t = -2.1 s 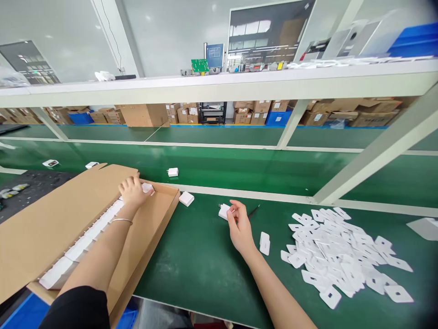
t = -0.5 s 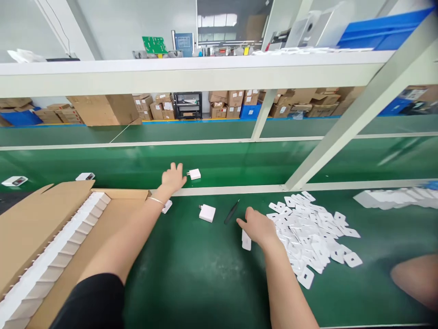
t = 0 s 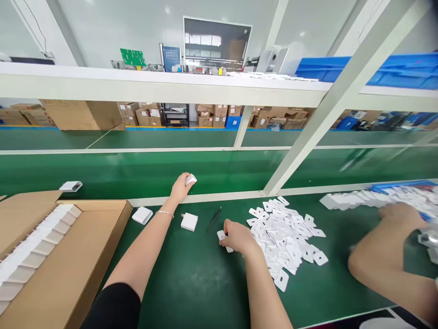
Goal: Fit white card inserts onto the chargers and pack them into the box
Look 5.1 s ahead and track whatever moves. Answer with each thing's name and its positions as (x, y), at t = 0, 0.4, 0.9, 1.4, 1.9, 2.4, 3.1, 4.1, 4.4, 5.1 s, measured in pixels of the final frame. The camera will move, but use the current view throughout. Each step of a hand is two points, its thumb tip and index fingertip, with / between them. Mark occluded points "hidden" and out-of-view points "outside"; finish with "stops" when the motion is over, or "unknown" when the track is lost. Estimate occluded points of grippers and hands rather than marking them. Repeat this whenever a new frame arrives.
white charger: (190, 180) (169, 210) (174, 232) (175, 234) (177, 235) (180, 231) (179, 232) (172, 240) (103, 303) outside
white card insert: (223, 237) (224, 230) (185, 224) (173, 231) (175, 232) (178, 230) (176, 233) (169, 255) (102, 322) hidden
left hand: (194, 181)/(191, 176) (177, 214)/(177, 203) (180, 240)/(180, 222) (173, 234)/(184, 226) (175, 237)/(182, 224) (172, 232)/(184, 221) (173, 228)/(184, 223) (160, 229)/(174, 218) (95, 302)/(100, 270) outside
right hand: (224, 243)/(226, 234) (227, 223)/(225, 223) (190, 220)/(192, 216) (179, 230)/(183, 223) (178, 230)/(175, 228) (180, 228)/(181, 221) (183, 226)/(181, 225) (171, 251)/(171, 229) (160, 275)/(158, 241) (226, 224)/(233, 226)

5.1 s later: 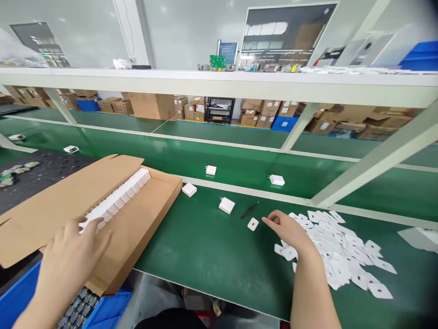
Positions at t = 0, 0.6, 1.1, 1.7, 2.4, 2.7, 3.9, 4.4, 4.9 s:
white charger: (92, 226) (84, 253) hidden hidden hidden hidden hidden hidden hidden
white charger: (227, 206) (229, 204) (219, 197) (222, 197) (221, 209) (222, 218) stops
white charger: (211, 170) (211, 170) (242, 174) (236, 195) stops
black tweezers: (249, 210) (249, 210) (249, 210) (255, 204) (263, 195) (249, 212) (243, 216) stops
left hand: (108, 231)/(100, 225) (233, 210)/(231, 198) (213, 189)/(222, 192) (213, 190)/(222, 191) (218, 193)/(224, 208) (225, 198)/(227, 215) stops
right hand: (264, 216)/(270, 222) (256, 223)/(258, 221) (243, 183)/(246, 168) (248, 201)/(243, 190) (250, 196)/(246, 195) (239, 208)/(234, 205) (233, 212)/(229, 208) stops

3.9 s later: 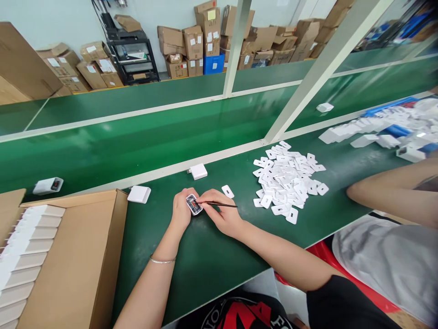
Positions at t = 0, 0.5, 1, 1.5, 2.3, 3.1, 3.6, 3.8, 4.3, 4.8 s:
white charger: (194, 205) (194, 204) (194, 205) (191, 207) (188, 198) (196, 193) (201, 194) (199, 194) (190, 191) (192, 193)
white charger: (48, 186) (48, 186) (48, 186) (48, 186) (48, 186) (48, 186) (48, 186) (48, 186) (221, 138) (227, 165)
white card insert: (228, 191) (228, 191) (228, 191) (228, 191) (225, 189) (204, 192) (202, 193) (200, 193) (191, 191) (193, 193)
black tweezers: (218, 204) (217, 203) (219, 201) (219, 204) (208, 190) stops
left hand: (187, 188)/(196, 204) (187, 188)/(198, 204) (188, 190)/(198, 205) (186, 191)/(197, 207) (177, 185)/(194, 197) (186, 187)/(199, 190) (198, 192)/(204, 190) (195, 192)/(203, 190) (184, 186)/(191, 188) (182, 190)/(196, 189)
right hand: (204, 205)/(198, 203) (203, 207)/(197, 204) (204, 205)/(199, 205) (203, 209)/(198, 209) (221, 191)/(219, 176) (209, 192)/(200, 191) (204, 193)/(203, 186) (199, 192)/(197, 192) (224, 144)/(220, 134) (217, 168)/(217, 165)

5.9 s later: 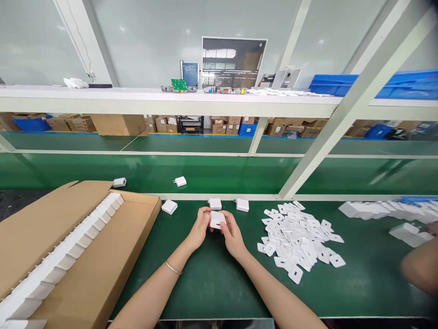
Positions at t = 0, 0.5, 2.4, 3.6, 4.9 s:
white charger: (217, 219) (198, 251) (21, 315) hidden hidden
white charger: (119, 183) (119, 183) (119, 183) (233, 180) (208, 206)
white card insert: (216, 225) (199, 262) hidden hidden hidden
white card insert: hidden hidden (254, 232) (235, 225) (215, 232)
left hand: (209, 214)/(212, 213) (187, 238)/(199, 230) (33, 322)/(29, 296) (224, 184)/(221, 176) (209, 241)/(215, 228)
right hand: (222, 222)/(218, 215) (217, 244)/(213, 222) (251, 236)/(250, 229) (237, 229)/(236, 224) (216, 237)/(217, 232)

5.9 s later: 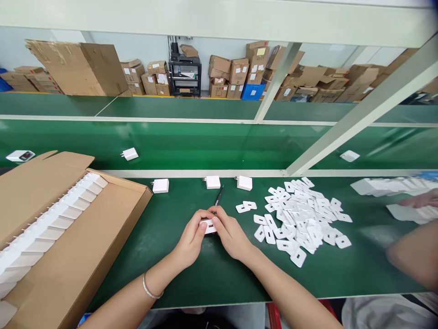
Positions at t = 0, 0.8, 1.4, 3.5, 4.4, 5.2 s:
white charger: (208, 225) (206, 225) (208, 227) outside hidden hidden
white charger: (130, 154) (130, 154) (130, 154) hidden (181, 198) (191, 203)
white card insert: (249, 206) (249, 206) (249, 206) (249, 206) (248, 204) (209, 206)
left hand: (205, 222)/(214, 219) (207, 224)/(214, 215) (203, 225)/(217, 219) (139, 299)/(154, 281) (186, 194)/(187, 187) (191, 195)/(196, 195)
right hand: (212, 217)/(206, 216) (210, 217)/(205, 217) (208, 227)/(206, 219) unknown

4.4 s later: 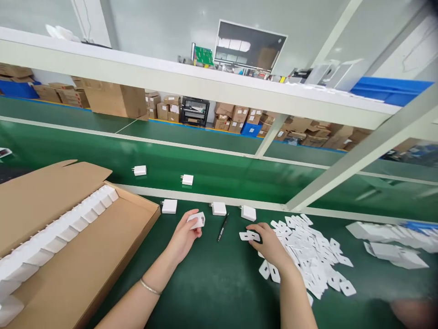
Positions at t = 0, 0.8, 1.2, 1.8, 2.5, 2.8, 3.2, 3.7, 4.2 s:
white charger: (196, 220) (206, 228) (209, 232) (214, 237) (211, 231) (214, 231) (214, 232) (213, 231) (208, 230)
white charger: (187, 180) (187, 180) (187, 180) (187, 180) (187, 180) (248, 183) hidden hidden hidden
white charger: (140, 170) (140, 170) (140, 170) (140, 170) (140, 170) (140, 170) (227, 177) (256, 205) (263, 213)
white card insert: (253, 236) (221, 232) (212, 235) (214, 239) (214, 234) (219, 235) (218, 237) (216, 234) (210, 232)
left hand: (199, 217)/(198, 210) (203, 219)/(207, 219) (212, 229)/(215, 228) (211, 232)/(219, 232) (214, 227)/(217, 229) (217, 229)/(220, 232) (217, 229)/(220, 233) (214, 226)/(218, 231) (203, 224)/(211, 225)
right hand: (254, 239)/(248, 230) (223, 239)/(223, 229) (216, 240)/(214, 229) (217, 234)/(210, 226) (262, 196)/(260, 179) (262, 193)/(260, 186) (239, 189)/(234, 178) (262, 214)/(263, 205) (219, 225)/(215, 220)

